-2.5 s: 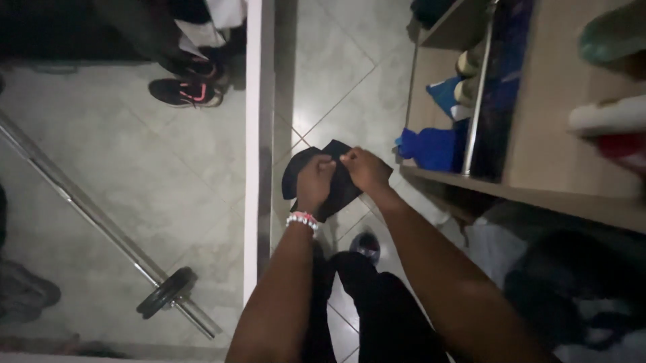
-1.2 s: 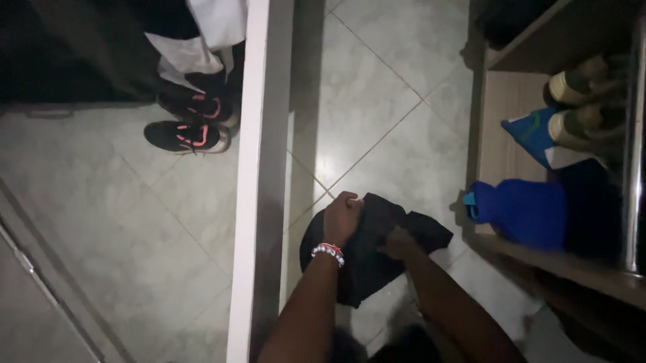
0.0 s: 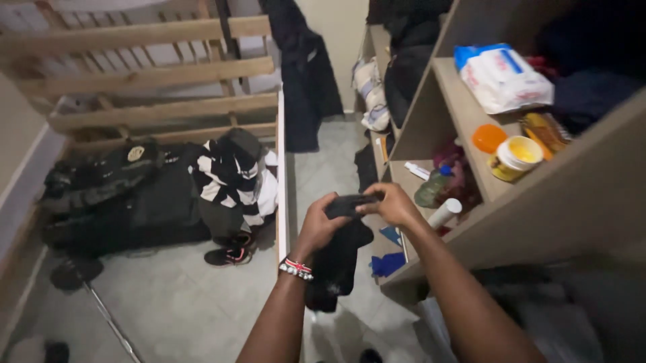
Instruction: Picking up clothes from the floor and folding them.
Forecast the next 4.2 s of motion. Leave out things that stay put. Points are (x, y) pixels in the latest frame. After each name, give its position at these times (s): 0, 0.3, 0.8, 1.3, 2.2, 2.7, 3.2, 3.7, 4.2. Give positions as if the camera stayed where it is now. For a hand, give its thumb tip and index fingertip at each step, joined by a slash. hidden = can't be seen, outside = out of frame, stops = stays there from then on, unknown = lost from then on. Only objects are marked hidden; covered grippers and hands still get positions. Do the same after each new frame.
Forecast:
black garment: (336, 250) (341, 268) (359, 235) (343, 244) (320, 241) (278, 247) (288, 209) (319, 254) (289, 208)
left hand: (349, 221)/(346, 212) (338, 202)/(350, 199) (336, 180)/(332, 175) (358, 171)/(352, 177) (277, 206)/(260, 186) (231, 200)/(234, 203) (225, 210)/(235, 208) (202, 214)/(223, 207) (205, 195)/(206, 194)
right hand: (360, 217)/(363, 202) (361, 202)/(361, 183) (383, 193)/(376, 194) (355, 204)/(358, 198) (366, 205)/(364, 187) (343, 278)/(315, 271) (367, 190)/(359, 179) (373, 148)/(368, 153) (391, 136)/(385, 135)

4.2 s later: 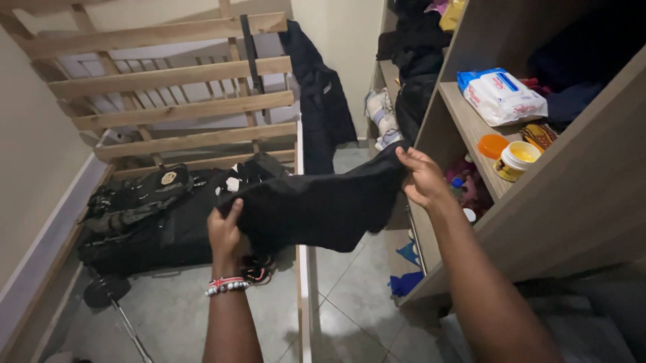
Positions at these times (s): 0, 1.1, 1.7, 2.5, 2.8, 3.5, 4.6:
black garment: (315, 210) (297, 220) (309, 218) (315, 223) (312, 203) (309, 239) (297, 240)
left hand: (240, 203)/(240, 204) (198, 208)/(190, 204) (216, 223)/(217, 211) (211, 196)/(214, 195) (202, 199)/(203, 199) (171, 215)/(178, 226) (222, 213)/(224, 211)
right hand: (402, 148)/(397, 148) (373, 176)/(387, 166) (402, 182)/(397, 173) (397, 153)/(393, 154) (413, 151)/(412, 145) (414, 156)/(412, 156) (390, 171)/(399, 185)

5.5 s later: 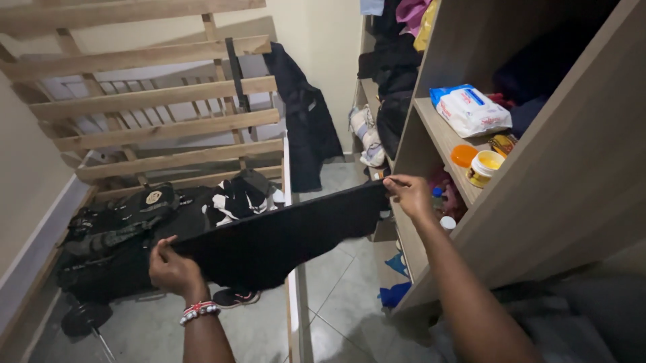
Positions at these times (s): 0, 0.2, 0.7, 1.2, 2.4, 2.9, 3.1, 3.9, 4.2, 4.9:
black garment: (281, 237) (289, 239) (303, 252) (304, 240) (305, 254) (312, 263) (312, 241) (314, 252) (308, 236) (314, 263)
left hand: (160, 241)/(175, 240) (163, 243)/(179, 241) (185, 237)/(193, 239) (190, 244)/(207, 248) (188, 240)/(195, 232) (215, 233)/(226, 228) (211, 239)/(209, 216) (224, 250)/(226, 225) (198, 249)/(194, 244) (192, 221)/(194, 231)
right hand: (385, 184)/(386, 182) (389, 185)/(389, 183) (395, 186)/(398, 182) (395, 179)/(393, 178) (403, 182)/(392, 178) (402, 184)/(394, 173) (414, 179)/(405, 165) (398, 212)/(385, 190) (407, 189)/(405, 189) (393, 175)/(392, 171)

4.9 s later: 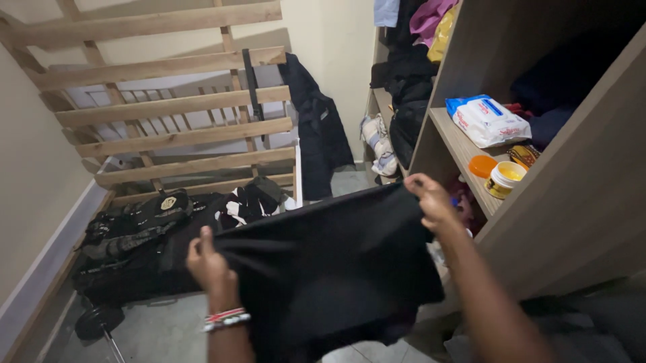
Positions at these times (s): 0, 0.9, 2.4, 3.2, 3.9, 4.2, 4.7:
black garment: (328, 270) (331, 259) (312, 294) (295, 313) outside outside hidden
left hand: (209, 226)/(210, 237) (334, 222)/(317, 211) (267, 211)/(272, 201) (218, 300)/(220, 285) outside unknown
right hand: (407, 183)/(406, 179) (334, 221)/(321, 207) (358, 298)/(367, 286) (353, 263)/(358, 254) outside outside unknown

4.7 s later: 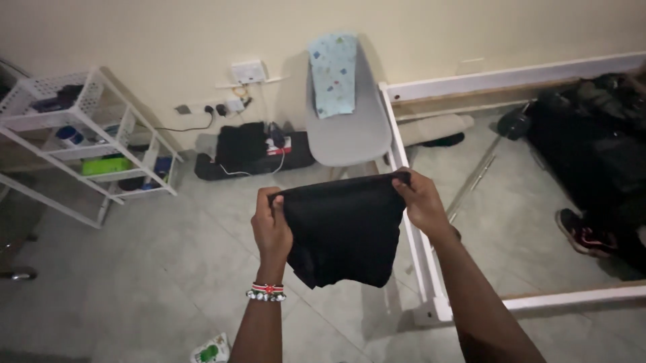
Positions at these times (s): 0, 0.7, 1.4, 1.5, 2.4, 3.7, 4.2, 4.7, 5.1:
black garment: (343, 230) (348, 129) (344, 102) (345, 102) (341, 60) (340, 68) (346, 139) (345, 126) (344, 122)
left hand: (277, 195)/(285, 194) (311, 115)/(307, 117) (322, 95)/(319, 94) (322, 97)/(319, 97) (321, 66)/(319, 62) (321, 73)/(318, 69) (335, 161)/(334, 158) (331, 134)/(329, 133) (330, 123)/(326, 117)
right hand: (391, 183)/(388, 186) (381, 99)/(382, 102) (376, 88)/(377, 86) (374, 90)/(375, 90) (368, 62)/(368, 58) (365, 75)/(366, 69) (373, 154)/(373, 153) (371, 128)/(371, 128) (364, 110)/(365, 111)

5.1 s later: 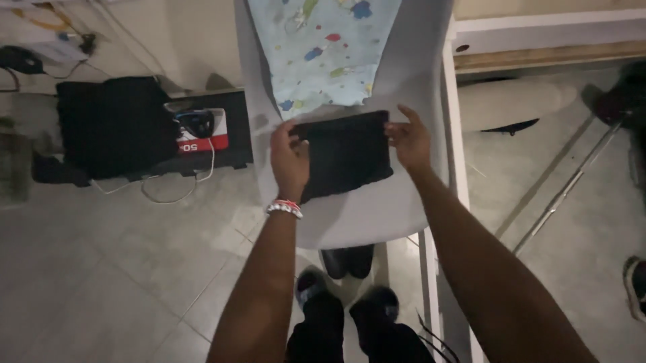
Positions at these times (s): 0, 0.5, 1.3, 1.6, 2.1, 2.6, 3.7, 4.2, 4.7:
left hand: (309, 147)/(299, 130) (346, 156)/(331, 132) (205, 332)/(219, 311) outside outside outside outside outside outside
right hand: (397, 117)/(396, 112) (350, 152)/(357, 126) (308, 202)/(295, 197) outside outside outside outside outside outside

